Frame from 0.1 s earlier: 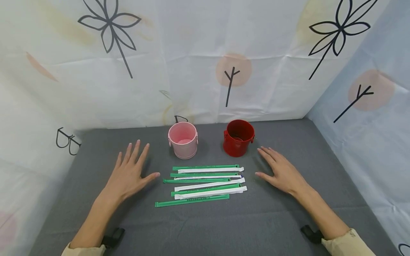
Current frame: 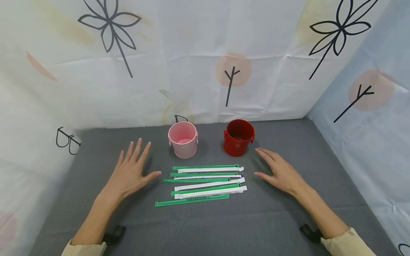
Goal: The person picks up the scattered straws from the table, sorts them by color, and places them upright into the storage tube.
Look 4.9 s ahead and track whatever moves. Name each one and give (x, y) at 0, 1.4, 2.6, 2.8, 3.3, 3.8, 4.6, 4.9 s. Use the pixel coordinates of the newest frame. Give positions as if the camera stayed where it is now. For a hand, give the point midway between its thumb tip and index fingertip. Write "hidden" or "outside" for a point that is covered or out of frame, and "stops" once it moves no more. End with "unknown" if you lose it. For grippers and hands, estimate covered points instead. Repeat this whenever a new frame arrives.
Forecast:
green wrapped straw: (206, 167) (206, 167) (205, 167) (206, 165) (211, 160) (217, 153) (221, 131) (216, 129)
left hand: (152, 159) (174, 140) (177, 133) stops
right hand: (256, 163) (235, 162) (229, 167) (230, 165) (234, 159) (242, 149) (247, 124) (241, 121)

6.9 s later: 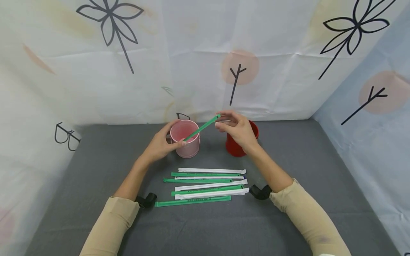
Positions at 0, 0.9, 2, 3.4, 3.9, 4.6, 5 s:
green wrapped straw: (206, 174) (206, 174) (206, 174) (206, 174) (205, 175) (210, 172) (214, 168)
right hand: (216, 120) (230, 135) (235, 161) (230, 175) (228, 176) (233, 170) (237, 163)

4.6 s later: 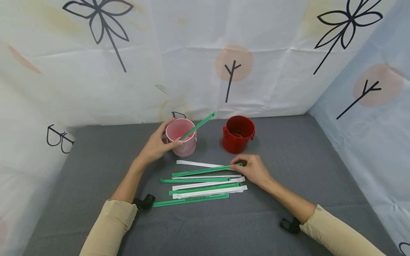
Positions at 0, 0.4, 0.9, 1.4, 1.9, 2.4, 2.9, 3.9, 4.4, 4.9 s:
green wrapped straw: (207, 171) (211, 167) (213, 160) (213, 153) (214, 146) (217, 128) (214, 127) (199, 127) (196, 128) (195, 128)
right hand: (230, 167) (234, 160) (235, 155) (238, 146) (241, 137) (245, 120) (236, 119) (215, 117) (206, 117) (208, 119)

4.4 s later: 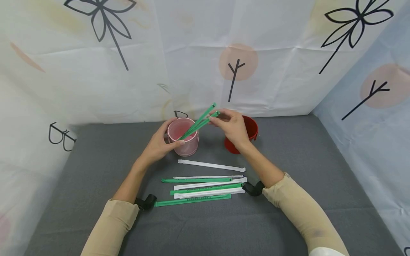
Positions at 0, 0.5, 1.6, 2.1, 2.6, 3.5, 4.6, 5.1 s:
right hand: (209, 117) (211, 118) (224, 141) (225, 152) (222, 166) (219, 180) (214, 183) (215, 181)

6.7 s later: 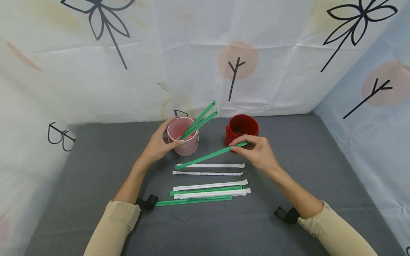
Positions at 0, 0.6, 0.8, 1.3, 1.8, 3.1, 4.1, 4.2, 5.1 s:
green wrapped straw: (211, 156) (215, 139) (216, 132) (214, 124) (208, 125) (199, 125) stops
right hand: (232, 148) (238, 131) (239, 125) (235, 117) (224, 116) (209, 116) (216, 130) (217, 132) (226, 161)

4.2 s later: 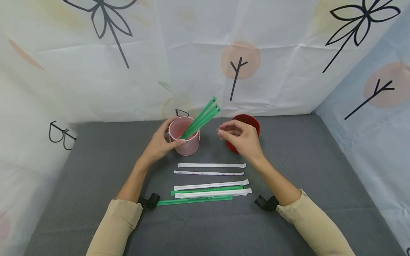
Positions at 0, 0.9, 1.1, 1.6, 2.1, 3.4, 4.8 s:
green wrapped straw: (207, 190) (207, 190) (207, 190) (207, 190) (207, 190) (213, 181) (216, 141)
right hand: (219, 132) (228, 161) (228, 167) (227, 183) (227, 189) (229, 177) (235, 137)

